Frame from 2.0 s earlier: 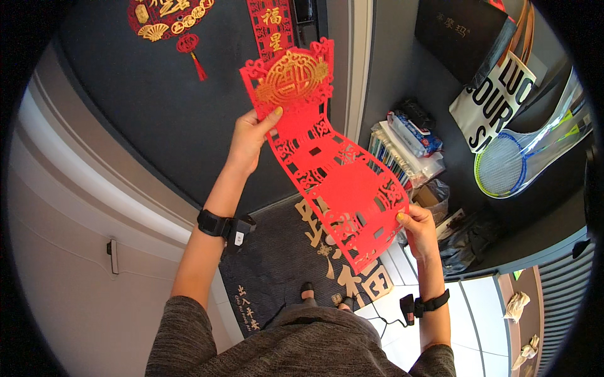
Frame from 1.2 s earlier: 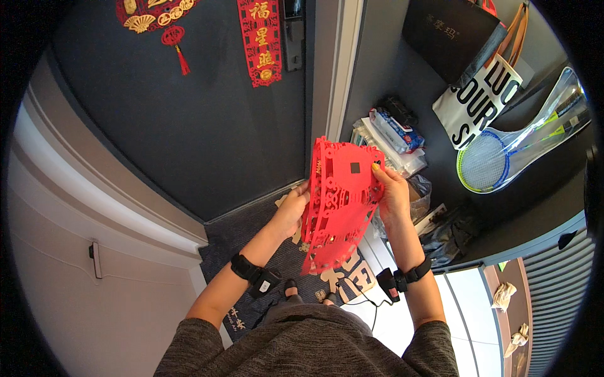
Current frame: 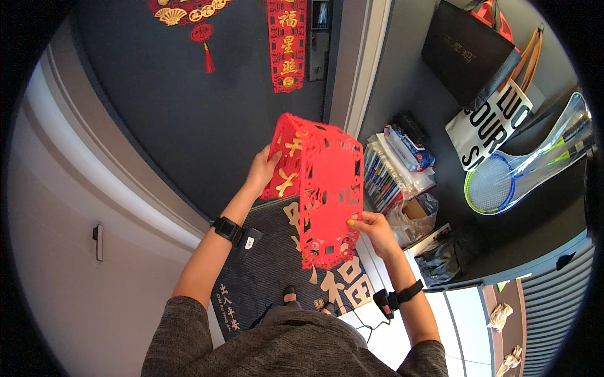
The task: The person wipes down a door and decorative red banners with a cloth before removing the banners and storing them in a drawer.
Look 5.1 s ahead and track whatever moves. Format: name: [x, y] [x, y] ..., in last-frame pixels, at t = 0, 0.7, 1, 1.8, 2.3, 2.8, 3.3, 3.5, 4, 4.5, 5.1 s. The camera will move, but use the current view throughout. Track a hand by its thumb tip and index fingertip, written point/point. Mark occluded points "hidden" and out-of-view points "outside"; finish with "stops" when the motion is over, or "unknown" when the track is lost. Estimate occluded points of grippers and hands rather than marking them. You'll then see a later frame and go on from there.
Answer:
red couplet banner with gold characters (大吉鸿): [323, 184] [308, 208] [299, 211] [314, 203] [318, 212] [335, 206] [347, 196] [339, 186] [345, 203] [353, 223] [339, 240]
left hand: [281, 154]/[283, 146] [278, 212]/[289, 197] [281, 202]/[294, 184] [296, 187]/[302, 169] [295, 200]/[303, 182] [304, 213]/[311, 201] [312, 206]/[318, 197] [310, 196]/[315, 188] [320, 190]/[315, 178] [341, 205]/[341, 193] [326, 236]/[324, 218]
right hand: [351, 222]/[347, 219] [387, 191]/[381, 174] [357, 216]/[358, 182] [345, 201]/[335, 197] [363, 193]/[354, 190] [386, 181]/[378, 177] [399, 169]/[387, 164] [407, 174]/[378, 168] [370, 210]/[369, 197] [375, 226]/[366, 220] [370, 212]/[365, 206]

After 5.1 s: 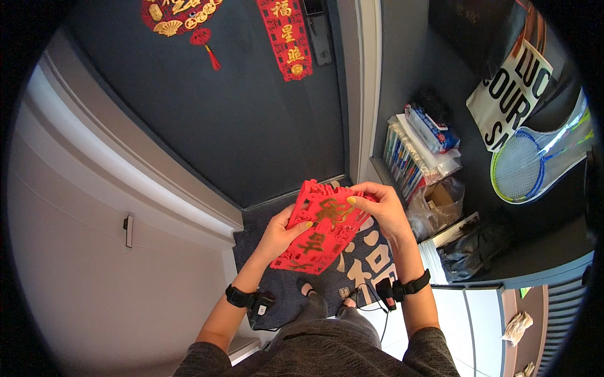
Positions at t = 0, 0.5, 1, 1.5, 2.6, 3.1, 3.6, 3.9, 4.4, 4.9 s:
red couplet banner with gold characters (大吉鸿): [321, 229] [291, 214] [283, 212] [250, 190] [294, 114] [404, 209] [491, 368] outside hidden hidden
crumpled beige cloth: [526, 370] [526, 370] [526, 370] [526, 370] [526, 370] [526, 370] [526, 370] [526, 370] [526, 370] [526, 346]
left hand: [310, 224]/[311, 206] [288, 216]/[289, 199] [283, 217]/[286, 203] [238, 178]/[240, 169] [287, 122]/[292, 118] [391, 204]/[401, 207] [469, 291]/[468, 295] [491, 312]/[487, 321] [519, 362]/[527, 357] unknown
right hand: [352, 200]/[349, 194] [314, 181]/[316, 159] [286, 179]/[291, 168] [280, 183]/[282, 177] [312, 131]/[312, 129] [393, 240]/[399, 235] outside outside unknown

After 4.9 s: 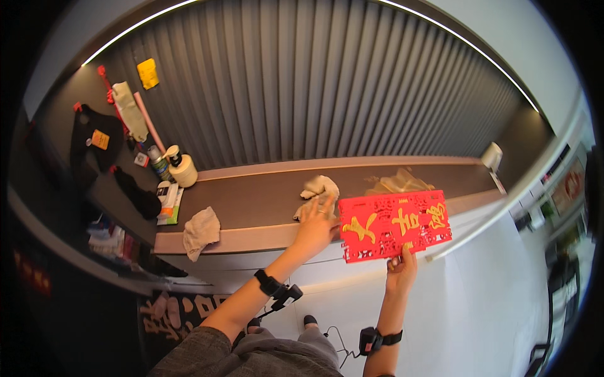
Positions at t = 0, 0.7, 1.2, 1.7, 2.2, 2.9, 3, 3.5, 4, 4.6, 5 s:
red couplet banner with gold characters (大吉鸿): [394, 224] [377, 219] [339, 219] stops
crumpled beige cloth: [319, 191] [260, 212] [256, 208] stops
left hand: [335, 228]/[336, 222] [251, 242]/[241, 224] [127, 334]/[118, 329] unknown
right hand: [406, 245]/[407, 242] [393, 237]/[389, 237] [325, 261]/[318, 266] [108, 329]/[114, 337] [54, 319]/[58, 324] [39, 284]/[38, 275] [38, 283]/[38, 275] [37, 285]/[37, 287] [46, 294]/[47, 294] [67, 309]/[69, 306] [55, 289]/[54, 285]

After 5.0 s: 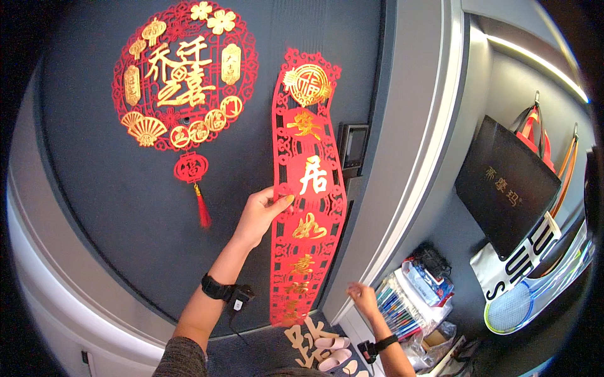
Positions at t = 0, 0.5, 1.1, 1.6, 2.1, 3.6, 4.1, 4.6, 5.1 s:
red couplet banner with gold characters (安居如意福星照): [307, 203] [270, 287] [359, 365] outside outside outside hidden hidden hidden
left hand: [290, 198]/[295, 196] [262, 294]/[267, 287] [356, 335]/[357, 328] [426, 361]/[426, 358] [464, 359]/[460, 358] outside unknown
right hand: [350, 292]/[351, 285] [315, 280]/[335, 260] [378, 346]/[383, 336] outside outside outside unknown

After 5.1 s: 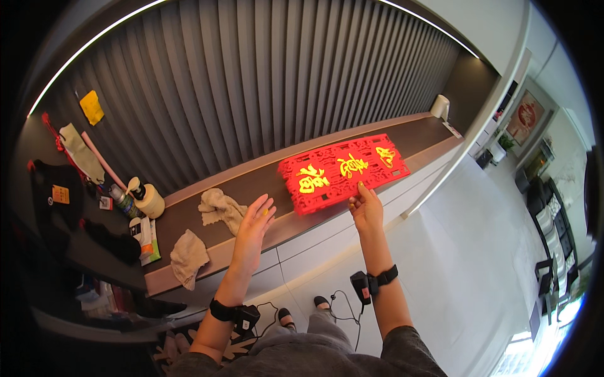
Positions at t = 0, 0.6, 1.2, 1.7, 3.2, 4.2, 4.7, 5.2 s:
red couplet banner with gold characters (安居如意福星照): [345, 170] [341, 172] [338, 179] stops
left hand: [264, 211]/[267, 197] [326, 189]/[330, 177] [334, 208]/[331, 190] [339, 204]/[325, 169] unknown
right hand: [362, 183]/[361, 184] [356, 183]/[354, 188] [365, 189]/[369, 175] [373, 200]/[378, 184] unknown

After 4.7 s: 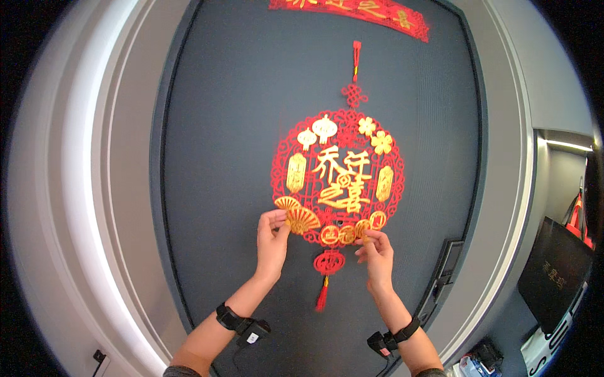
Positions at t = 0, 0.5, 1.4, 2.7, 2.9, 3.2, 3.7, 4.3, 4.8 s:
short red banner with four gold characters (乔迁之喜): [351, 9] [351, 9] [354, 3] [307, 20] [373, 35] [436, 336] hidden hidden hidden
left hand: [287, 223]/[283, 213] [328, 114]/[323, 103] [341, 77]/[324, 55] [311, 20]/[326, 34] [386, 65]/[389, 73] [417, 348]/[423, 329] outside outside outside
right hand: [368, 239]/[365, 233] [363, 123]/[365, 122] [370, 30]/[383, 25] [390, 62]/[391, 35] [485, 157]/[481, 114] [480, 372]/[493, 356] unknown

